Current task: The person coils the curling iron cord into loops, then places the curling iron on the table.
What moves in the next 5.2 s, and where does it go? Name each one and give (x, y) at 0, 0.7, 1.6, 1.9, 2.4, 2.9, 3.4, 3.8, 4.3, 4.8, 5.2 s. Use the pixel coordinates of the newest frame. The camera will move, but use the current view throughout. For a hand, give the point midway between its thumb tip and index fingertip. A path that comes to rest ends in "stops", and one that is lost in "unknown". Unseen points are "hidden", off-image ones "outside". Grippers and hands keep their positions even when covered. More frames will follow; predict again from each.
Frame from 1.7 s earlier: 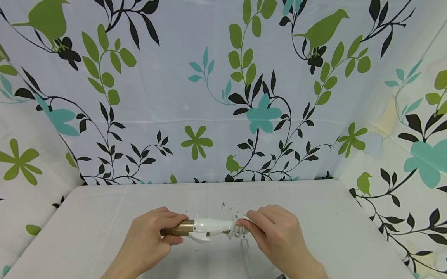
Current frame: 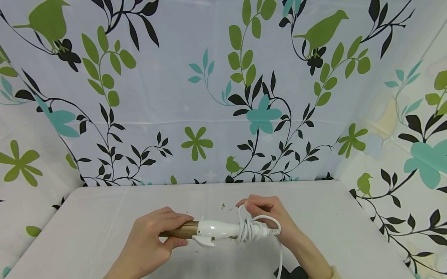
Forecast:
white and gold curling iron with cord: (213, 229) (210, 219) (200, 209) (200, 210) (201, 217) (206, 224) (207, 228) (209, 231) (209, 233) (211, 236) (217, 239)
left hand: (188, 229) (184, 224) (174, 216) (173, 218) (174, 222) (179, 227) (179, 229) (182, 232) (182, 233) (185, 236) (190, 239)

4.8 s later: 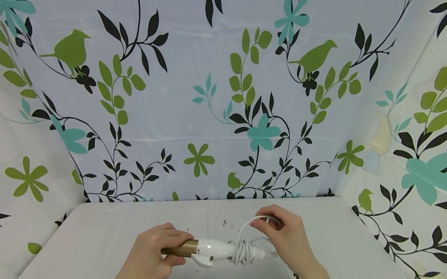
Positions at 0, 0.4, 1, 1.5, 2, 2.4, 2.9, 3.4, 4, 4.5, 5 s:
white and gold curling iron with cord: (213, 249) (219, 252) (215, 242) (209, 231) (206, 229) (206, 228) (207, 229) (211, 235) (215, 241) (216, 244) (218, 249)
left hand: (187, 249) (191, 252) (190, 245) (184, 238) (181, 235) (181, 235) (182, 236) (186, 240) (190, 244) (190, 249) (191, 251)

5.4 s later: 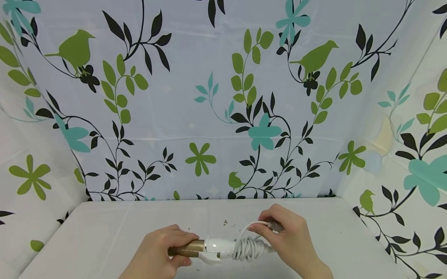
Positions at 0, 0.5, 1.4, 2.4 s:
white and gold curling iron with cord: (219, 248) (223, 256) (217, 238) hidden
left hand: (193, 252) (197, 256) (193, 243) unknown
right hand: (251, 227) (254, 222) (230, 235) unknown

